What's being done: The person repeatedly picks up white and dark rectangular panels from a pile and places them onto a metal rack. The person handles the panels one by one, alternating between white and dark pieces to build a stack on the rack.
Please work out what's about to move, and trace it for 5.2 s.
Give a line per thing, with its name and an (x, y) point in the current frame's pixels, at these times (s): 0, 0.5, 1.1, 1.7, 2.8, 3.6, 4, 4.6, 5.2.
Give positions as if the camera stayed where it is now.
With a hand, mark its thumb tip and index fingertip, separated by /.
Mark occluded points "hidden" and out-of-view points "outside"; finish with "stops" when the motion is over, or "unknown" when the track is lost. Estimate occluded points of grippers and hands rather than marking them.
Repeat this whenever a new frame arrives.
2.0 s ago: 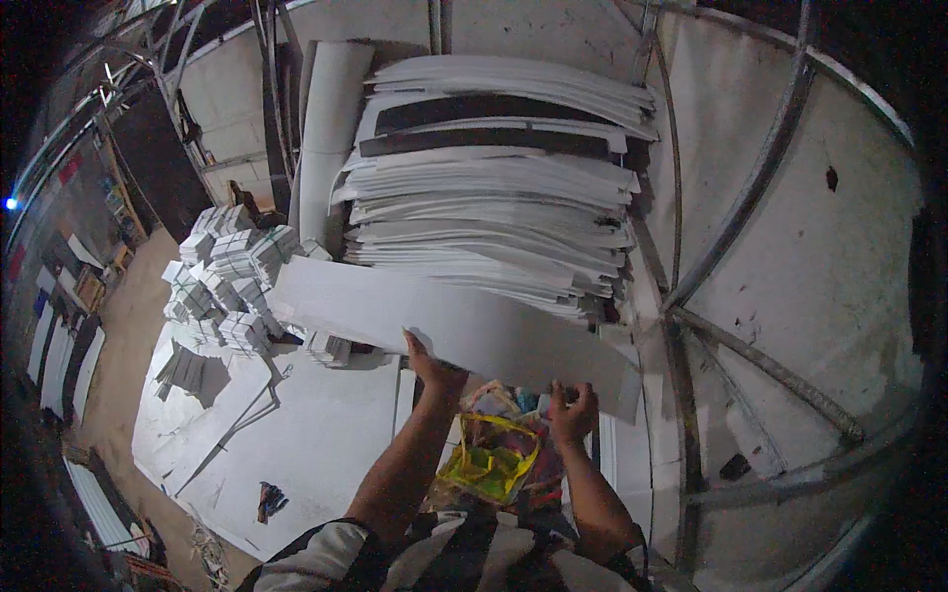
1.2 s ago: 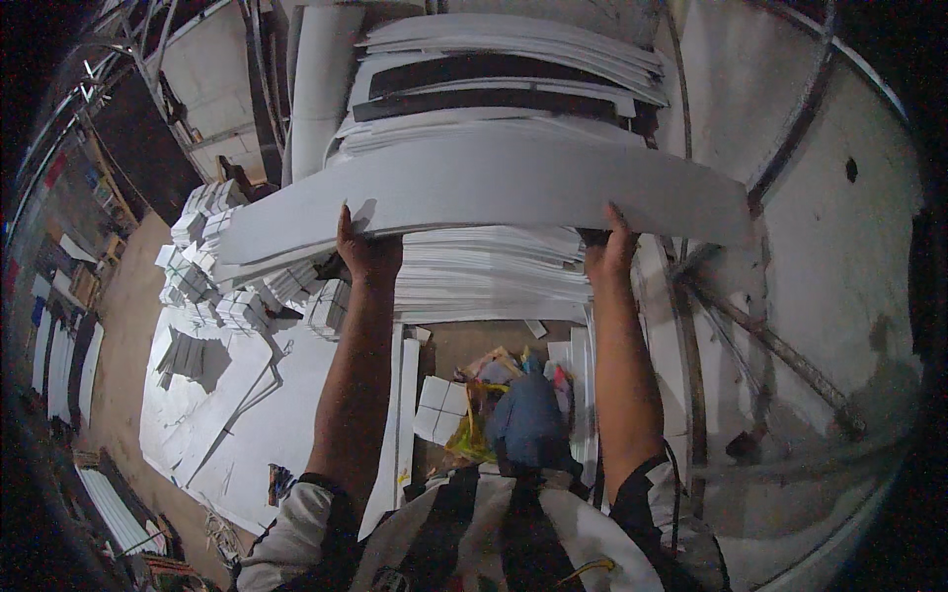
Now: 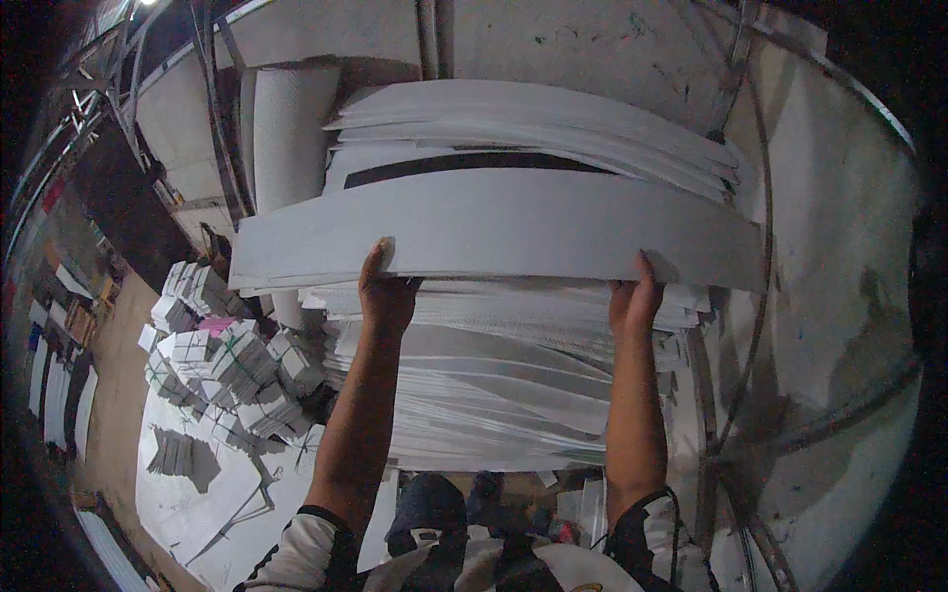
bundle of long white panels: (504, 223) (516, 168) (545, 141) (580, 126) (575, 107) (567, 100) (567, 100) (578, 103) (578, 103)
left hand: (400, 260)/(391, 238) (412, 186)/(420, 176) (451, 166)/(445, 155) (465, 129)/(473, 128) (483, 102)/(481, 100) (498, 117)/(479, 100) (497, 113)/(489, 99) (486, 107)/(478, 95) (494, 116)/(483, 98)
right hand: (637, 255)/(651, 250) (648, 202)/(653, 202) (660, 176)/(665, 178) (671, 168)/(677, 170) (609, 115)/(610, 124) (601, 133)/(618, 120) (605, 131)/(622, 120) (635, 159)/(651, 153) (647, 174)/(664, 169)

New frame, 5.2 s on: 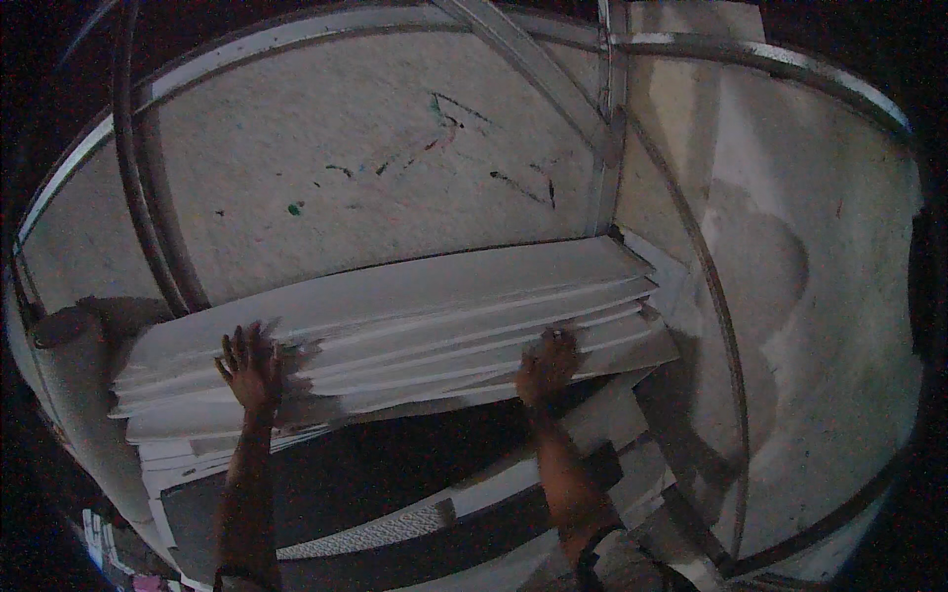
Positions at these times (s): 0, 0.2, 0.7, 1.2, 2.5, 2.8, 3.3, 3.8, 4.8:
left hand: (277, 351)/(253, 326) (288, 366)/(267, 335) (368, 410)/(337, 386) (583, 558)/(568, 544) unknown
right hand: (526, 350)/(550, 330) (521, 346)/(543, 324) (545, 407)/(573, 383) (623, 534)/(657, 512) unknown

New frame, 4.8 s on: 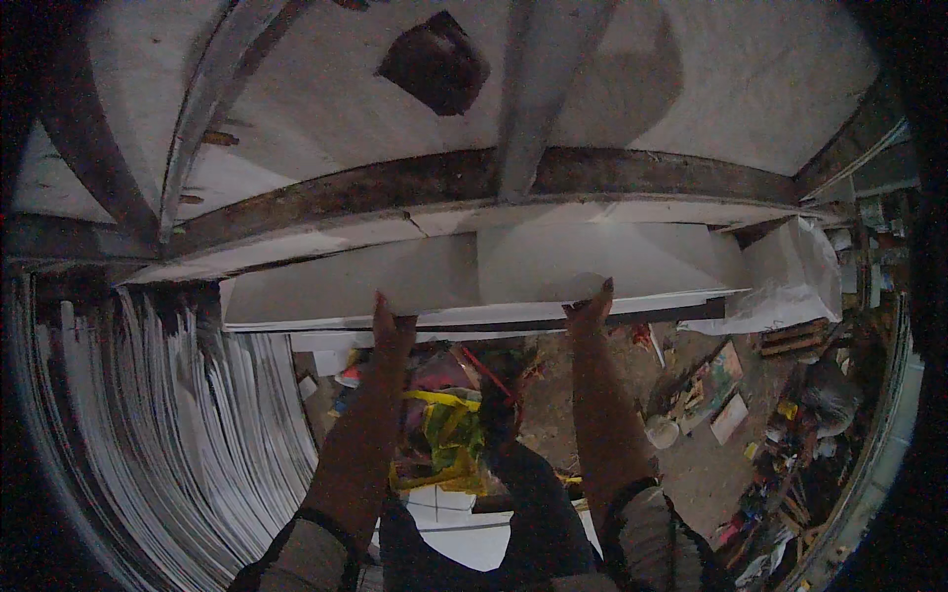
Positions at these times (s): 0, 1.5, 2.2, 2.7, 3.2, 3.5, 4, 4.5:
bundle of white panels with short top piece: (481, 269) (137, 440) hidden hidden hidden hidden hidden hidden
left hand: (407, 302)/(389, 285) (122, 493)/(117, 464) unknown
right hand: (603, 281)/(591, 274) (272, 462)/(286, 416) unknown

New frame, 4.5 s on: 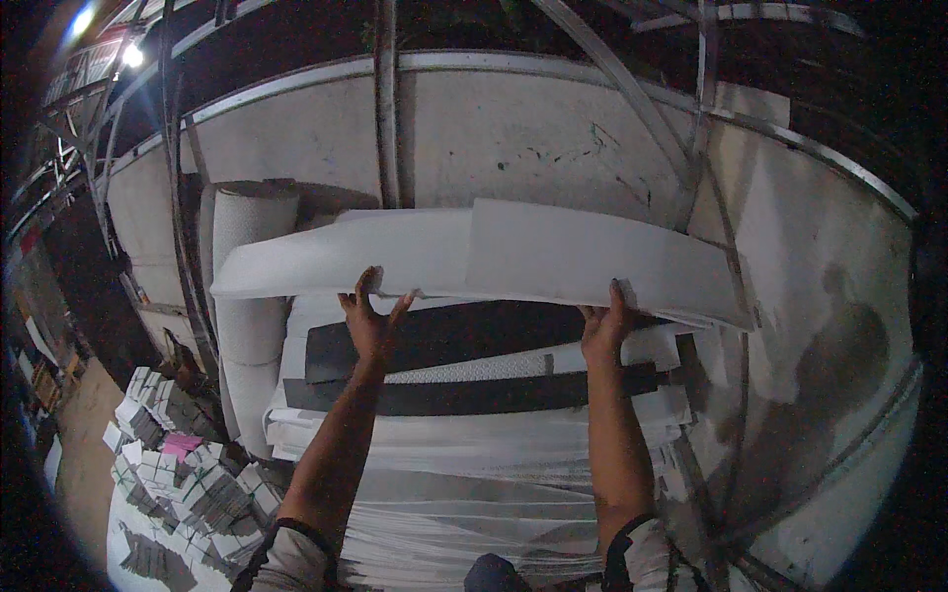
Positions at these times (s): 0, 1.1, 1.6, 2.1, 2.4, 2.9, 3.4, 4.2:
bundle of white panels with short top piece: (481, 255) (525, 227) (521, 223) (523, 222) (529, 233) stops
left hand: (411, 298)/(373, 269) (453, 249)/(429, 223) (468, 266)/(437, 244) (468, 267)/(439, 244) (464, 263)/(437, 240) (524, 353)/(503, 337) (552, 453)/(542, 444) (626, 590)/(622, 586)
right hand: (611, 285)/(618, 281) (588, 243)/(596, 249) (568, 255)/(573, 235) (566, 258)/(573, 236) (570, 286)/(583, 261) (567, 349)/(585, 322) (573, 448)/(599, 427) outside/(685, 591)

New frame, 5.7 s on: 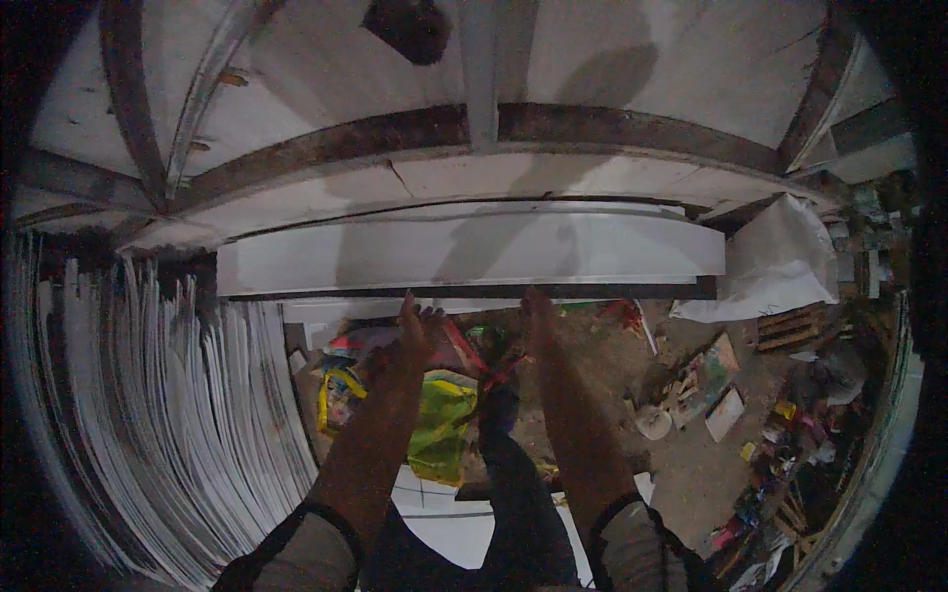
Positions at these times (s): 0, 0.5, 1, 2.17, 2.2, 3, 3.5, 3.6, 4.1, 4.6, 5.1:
thick bundle of long white panels: (474, 249) (480, 252) (470, 265) (258, 329) (247, 333) (88, 458) hidden hidden hidden hidden hidden
left hand: (413, 297)/(423, 299) (408, 278)/(405, 263) (352, 272)/(363, 263) (183, 374)/(167, 368) (177, 380)/(163, 372) (102, 515)/(97, 518) unknown
right hand: (533, 291)/(530, 288) (558, 258)/(559, 273) (584, 285)/(578, 279) (506, 327)/(536, 283) (494, 341)/(545, 287) (130, 463)/(98, 407) unknown

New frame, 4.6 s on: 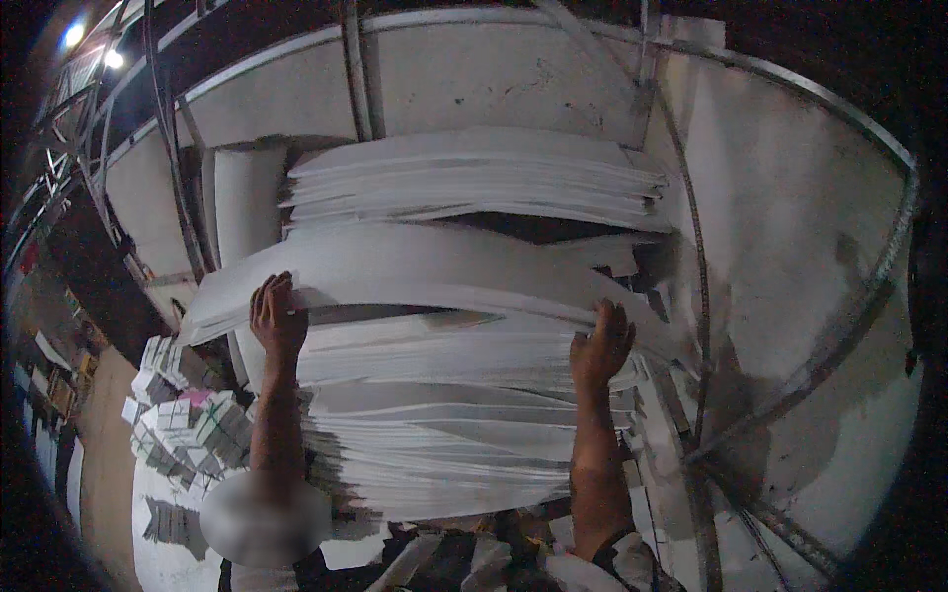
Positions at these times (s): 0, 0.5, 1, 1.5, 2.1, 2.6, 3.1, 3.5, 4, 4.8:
thick bundle of long white panels: (441, 266) (414, 253) (396, 247) (390, 213) (440, 115) (458, 114) (462, 149) stops
left hand: (291, 300)/(288, 282) (293, 300)/(284, 283) (282, 299)/(274, 280) (289, 262)/(283, 245) (355, 150)/(360, 130) (373, 145)/(377, 130) (388, 180)/(380, 155) (394, 172)/(383, 150) (394, 171)/(386, 146) (389, 163)/(376, 148)
right hand: (583, 334)/(598, 302) (572, 299)/(576, 266) (564, 292)/(570, 260) (550, 245)/(552, 214) (576, 148)/(576, 123) (563, 133)/(557, 111) (542, 161)/(542, 140) (534, 158)/(539, 136) (534, 155)/(538, 136) (548, 160)/(555, 142)

